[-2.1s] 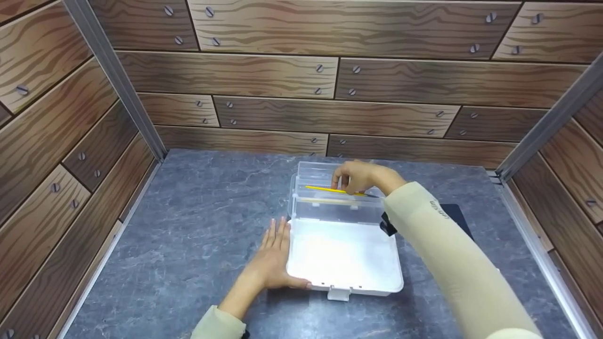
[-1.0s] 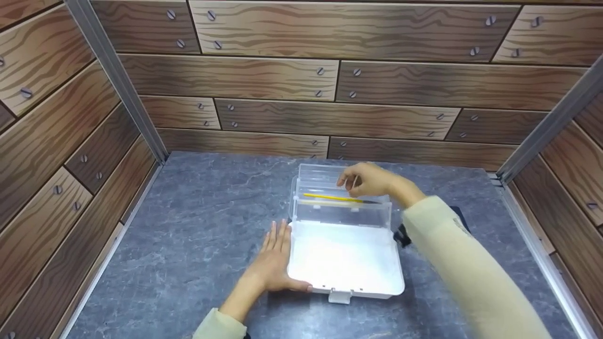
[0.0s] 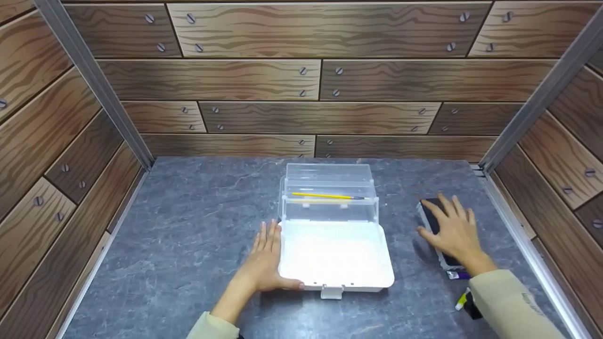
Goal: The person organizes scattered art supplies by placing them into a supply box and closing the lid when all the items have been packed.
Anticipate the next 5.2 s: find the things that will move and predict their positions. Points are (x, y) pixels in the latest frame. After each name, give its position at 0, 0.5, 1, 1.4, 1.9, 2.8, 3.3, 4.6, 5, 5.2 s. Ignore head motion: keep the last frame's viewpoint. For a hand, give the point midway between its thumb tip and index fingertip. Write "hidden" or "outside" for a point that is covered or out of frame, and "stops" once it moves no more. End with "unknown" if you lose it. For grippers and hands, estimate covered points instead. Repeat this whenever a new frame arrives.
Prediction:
black smartphone: (440, 231) (444, 229) (444, 228) (444, 229) (443, 227) (428, 213) (417, 210) (385, 226) (374, 233) (369, 237)
right hand: (425, 217) (425, 226) (428, 226) (431, 225) (432, 225) (418, 221) (405, 223) (374, 240) (366, 250) (363, 256)

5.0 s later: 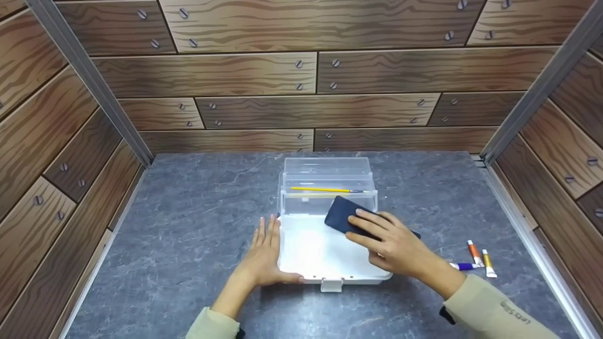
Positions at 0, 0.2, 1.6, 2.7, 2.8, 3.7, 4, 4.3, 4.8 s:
black smartphone: (369, 226) (365, 229) (338, 253) (338, 260) stops
right hand: (364, 243) (361, 249) (339, 272) (342, 264) (343, 262) (380, 250) (399, 246) (423, 242) (458, 241)

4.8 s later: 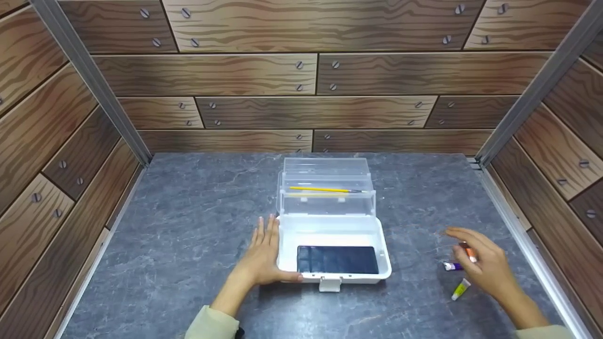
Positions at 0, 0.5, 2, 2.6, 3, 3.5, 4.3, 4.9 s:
right hand: (455, 241) (485, 237) unknown

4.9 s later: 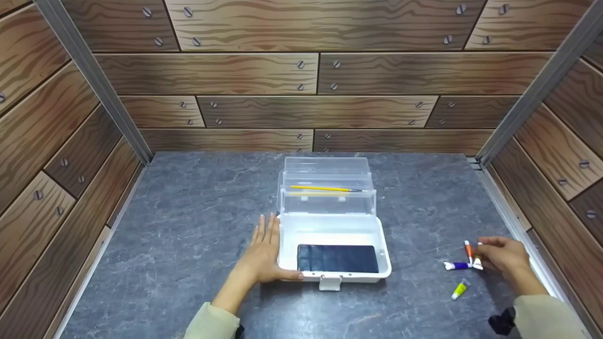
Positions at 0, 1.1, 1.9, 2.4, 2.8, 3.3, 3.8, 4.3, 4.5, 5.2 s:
ochre paint tube: (479, 256) (422, 232) (392, 221) (379, 214) (372, 211) stops
right hand: (476, 249) (423, 225) (395, 215) (382, 209) (375, 205) stops

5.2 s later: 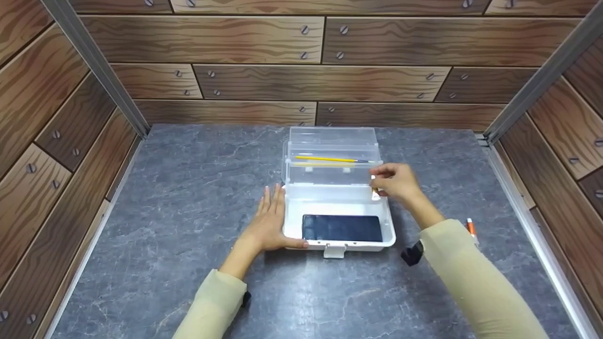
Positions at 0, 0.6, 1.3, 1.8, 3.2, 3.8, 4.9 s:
purple paint tube: hidden hidden (461, 243) (461, 243) (455, 240) (455, 238) (440, 228)
right hand: (377, 183) (392, 184) (439, 201) (465, 220) (456, 238) (455, 238) (439, 221)

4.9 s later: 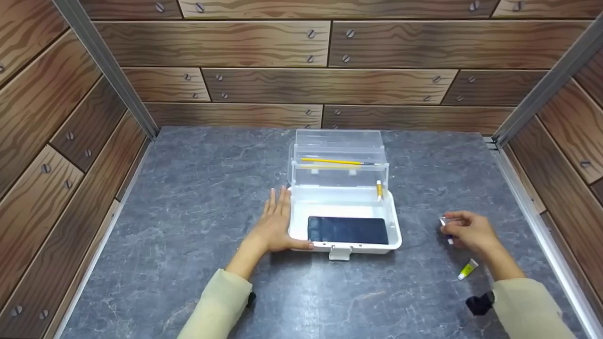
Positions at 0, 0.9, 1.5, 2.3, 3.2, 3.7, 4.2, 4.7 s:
purple paint tube: (447, 232) (421, 215) (406, 205) (387, 195) (373, 187) (372, 188) stops
right hand: (446, 225) (421, 208) (408, 198) (390, 188) (377, 182) (377, 183) (379, 184) (436, 204)

